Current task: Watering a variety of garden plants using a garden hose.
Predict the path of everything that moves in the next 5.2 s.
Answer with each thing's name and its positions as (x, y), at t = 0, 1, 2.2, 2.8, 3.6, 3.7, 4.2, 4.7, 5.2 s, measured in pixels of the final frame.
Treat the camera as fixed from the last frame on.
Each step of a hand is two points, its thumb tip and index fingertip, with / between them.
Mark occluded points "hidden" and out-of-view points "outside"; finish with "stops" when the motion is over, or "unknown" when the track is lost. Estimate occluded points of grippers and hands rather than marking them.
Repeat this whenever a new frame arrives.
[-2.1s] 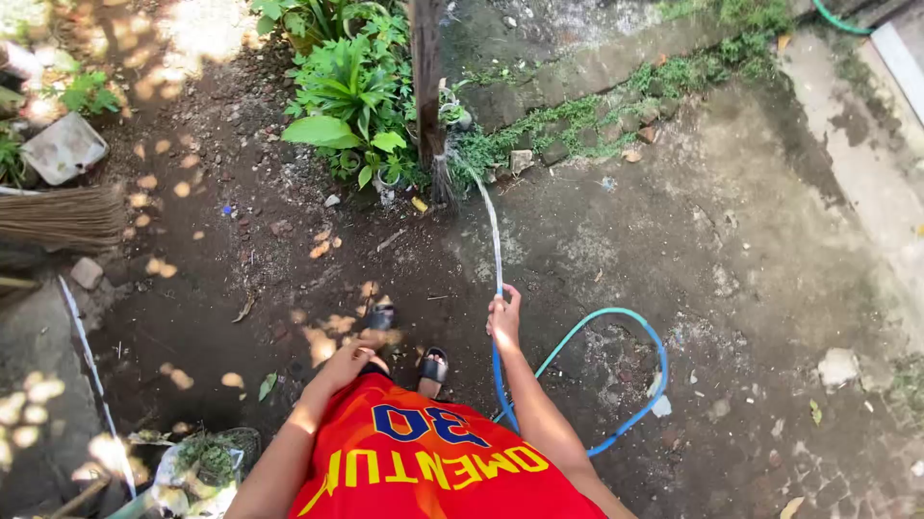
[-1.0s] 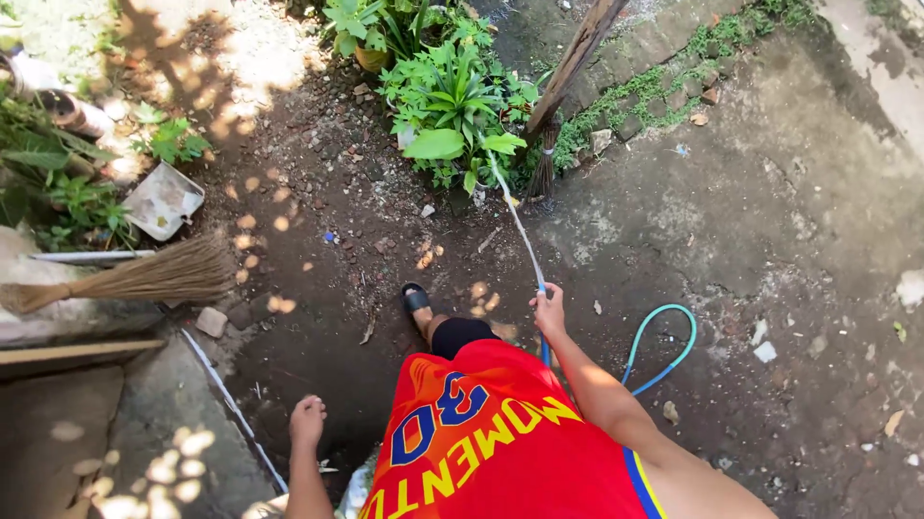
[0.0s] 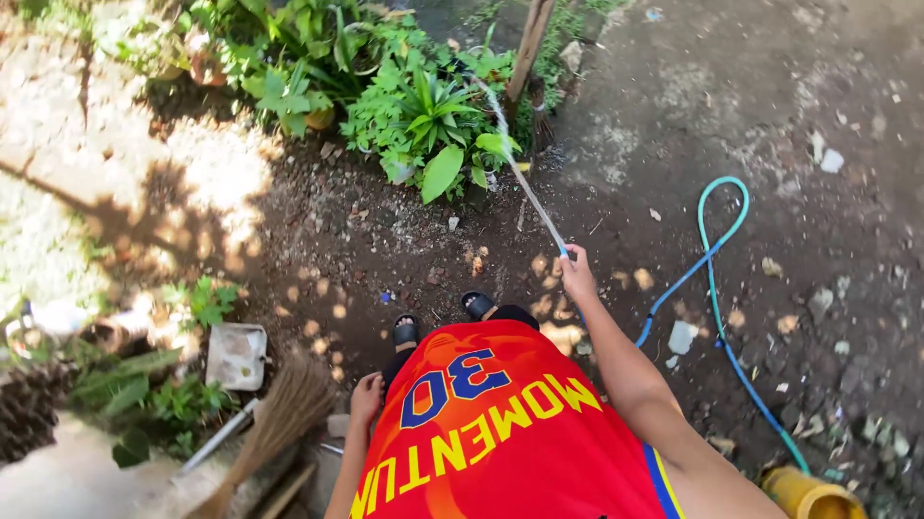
blue and green garden hose: (713, 251) (677, 306) (682, 314) (672, 325) (672, 315) (671, 314) (669, 318) (672, 321) (672, 326)
left hand: (381, 372)/(382, 368) (348, 401)/(347, 399) (357, 375)/(354, 375) (338, 369)/(337, 368) stops
right hand: (563, 255)/(567, 246) (543, 297)/(546, 292) (537, 290)/(540, 283) (523, 305)/(527, 299) (517, 316)/(520, 308) (518, 315)/(521, 308) (534, 315)/(537, 309) (528, 317)/(531, 310) (525, 309)/(527, 300)

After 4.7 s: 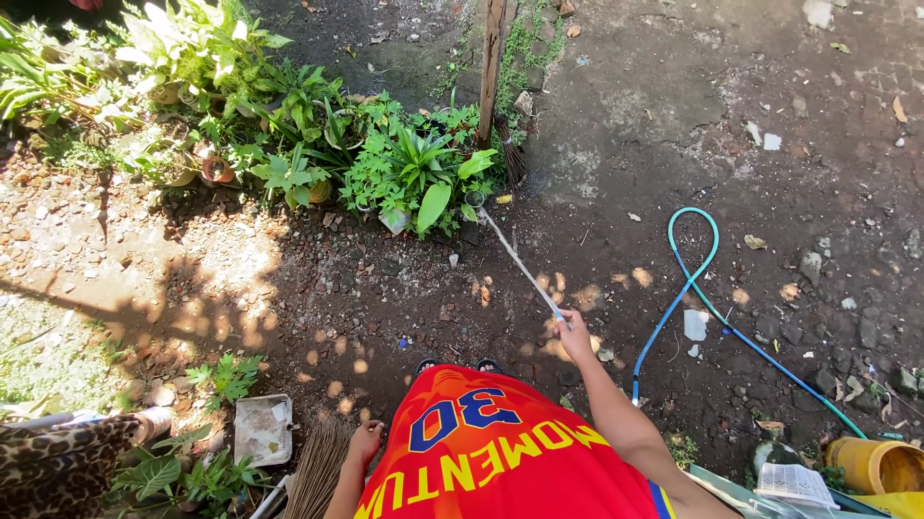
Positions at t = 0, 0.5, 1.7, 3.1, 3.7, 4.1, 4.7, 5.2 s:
blue and green garden hose: (692, 280) (694, 282) (690, 280) (618, 301) (606, 312) (626, 309) (641, 308) (641, 315)
left hand: (385, 417)/(385, 418) (387, 418)/(384, 419) (389, 419)/(384, 420) (277, 405)/(272, 392) (310, 423)/(310, 417) (316, 416)/(314, 410) (328, 414)/(326, 409) (325, 416)/(323, 409)
right hand: (558, 318)/(559, 312) (554, 309)/(553, 301) (562, 283)/(566, 275) (479, 327)/(485, 318) (488, 323)/(493, 315) (497, 353)/(498, 345) (502, 346)/(503, 339) (499, 331)/(500, 321)

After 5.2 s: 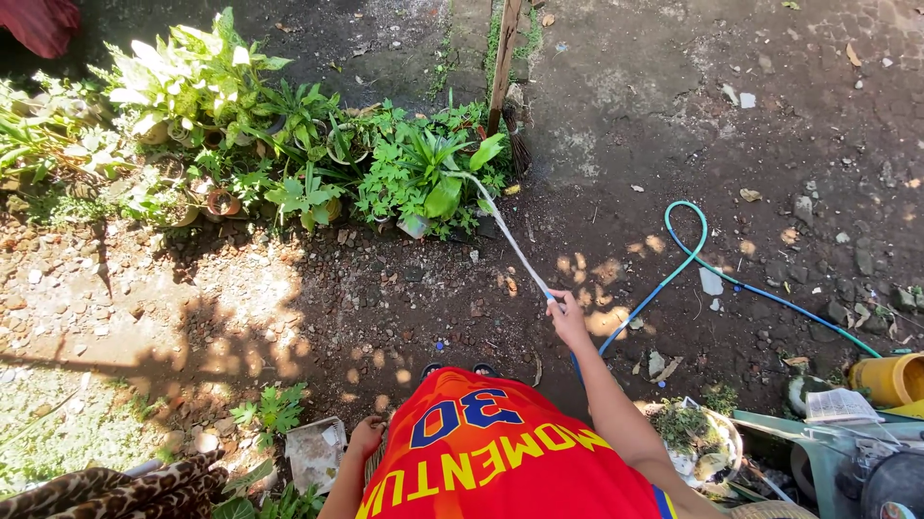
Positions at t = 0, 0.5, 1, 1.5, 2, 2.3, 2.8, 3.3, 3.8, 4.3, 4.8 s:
blue and green garden hose: (690, 258) (684, 262) (684, 263) (683, 259) (692, 253) (687, 250) (682, 250) (667, 247) (667, 255) (693, 251) (681, 244)
left hand: (389, 418)/(383, 413) (380, 423)/(374, 417) (384, 425)/(378, 420) (395, 405)/(390, 398) (466, 304)/(468, 296) (467, 285)/(475, 291) (478, 299)/(476, 289) (497, 314)/(487, 285) (480, 323)/(467, 295) (471, 318)/(475, 304) (490, 308)/(496, 311)
right hand: (551, 300)/(548, 292) (550, 307)/(550, 298) (540, 295)/(540, 285) (492, 275)/(495, 267) (483, 285)/(487, 277) (464, 283)/(467, 272) (475, 283)/(476, 277) (484, 281)/(489, 276) (463, 292)/(466, 284) (475, 284)/(479, 278) (527, 269)/(523, 282)

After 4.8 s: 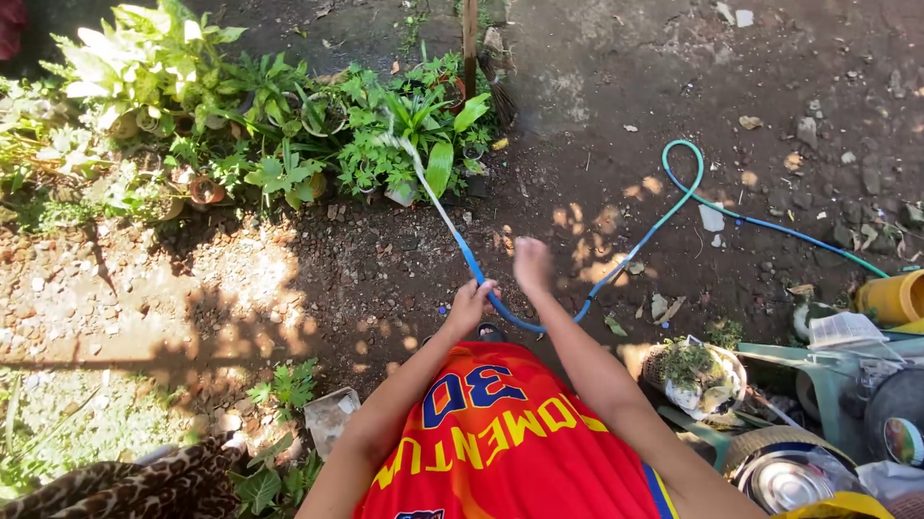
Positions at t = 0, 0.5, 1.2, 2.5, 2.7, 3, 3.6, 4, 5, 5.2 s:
blue and green garden hose: (681, 200) (687, 206) (562, 116) (517, 200) (508, 195) (527, 200) (510, 203) (492, 212) (480, 183) (513, 196)
left hand: (487, 283)/(494, 286) (453, 241)/(465, 243) (209, 204)/(232, 201) (342, 206)/(348, 208) (360, 231)/(366, 231) (330, 273)/(334, 268) (314, 272)/(319, 267) (296, 198)/(304, 193) (348, 240)/(370, 265) (374, 243)/(397, 266)
right hand: (522, 240)/(519, 254) (602, 271)/(602, 268) (446, 190)/(449, 188) (309, 174)/(306, 184) (333, 165)/(329, 175) (393, 201)/(390, 213) (357, 199)/(362, 205) (295, 175)/(299, 180) (354, 233)/(356, 242) (376, 238)/(378, 249)

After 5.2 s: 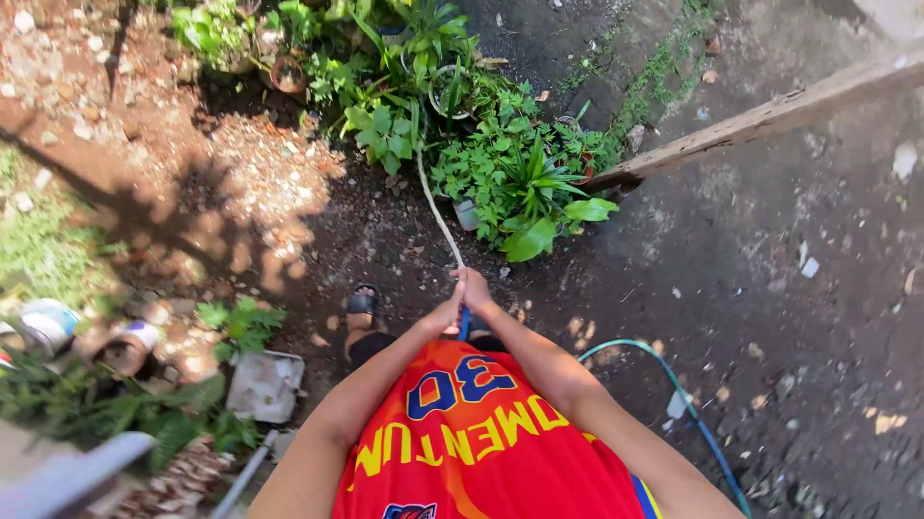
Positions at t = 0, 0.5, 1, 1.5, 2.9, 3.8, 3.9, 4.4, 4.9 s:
blue and green garden hose: (611, 343) (624, 347) (638, 355) (639, 358) (650, 367) (651, 368) (653, 371) (666, 383) (671, 380)
left hand: (462, 280)/(465, 313) (484, 297)/(498, 321) (504, 318)/(495, 322) (496, 319)/(494, 328) (498, 299)/(496, 292) (493, 297)/(493, 298) (492, 290)/(492, 291) (491, 247)/(491, 255) (493, 252)/(495, 260)
right hand: (460, 268)/(451, 275) (480, 275)/(471, 284) (495, 277)/(481, 288) (492, 276)/(479, 289) (497, 247)/(484, 254) (472, 245)/(462, 259) (473, 237)/(462, 248) (488, 196)/(471, 211) (486, 203)/(482, 220)

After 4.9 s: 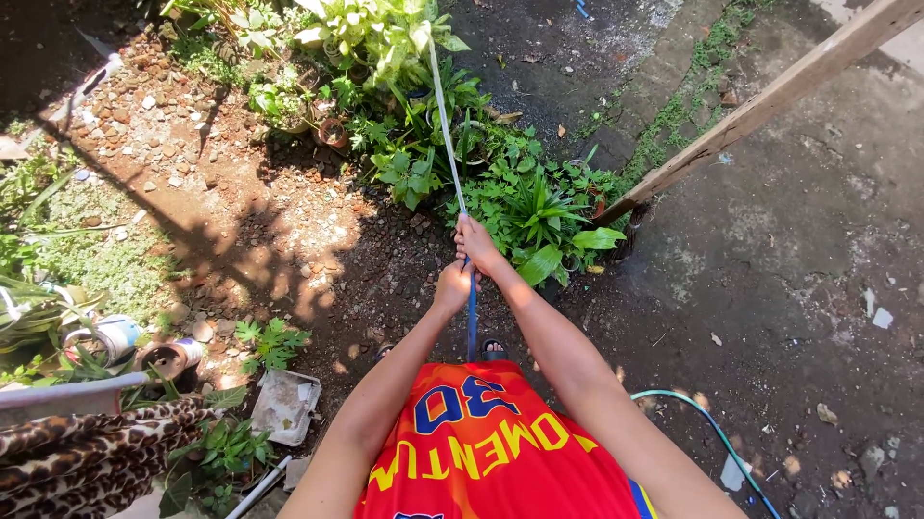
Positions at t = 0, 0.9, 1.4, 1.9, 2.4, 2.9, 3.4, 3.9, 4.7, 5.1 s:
left hand: (472, 262)/(477, 272) (467, 272)/(472, 282) (463, 270)/(471, 281) (460, 264)/(466, 275) (465, 285)/(470, 296) (468, 299)/(471, 309) (471, 317)/(473, 324) (468, 321)/(470, 332) (464, 326)/(465, 334) (463, 327)/(464, 334)
right hand: (461, 214)/(459, 231) (456, 225)/(453, 238) (453, 225)/(449, 240) (445, 220)/(441, 237) (451, 237)/(450, 253) (456, 251)/(453, 266) (468, 267)/(462, 285) (461, 271)/(459, 289) (446, 282)/(446, 301) (444, 282)/(444, 303)

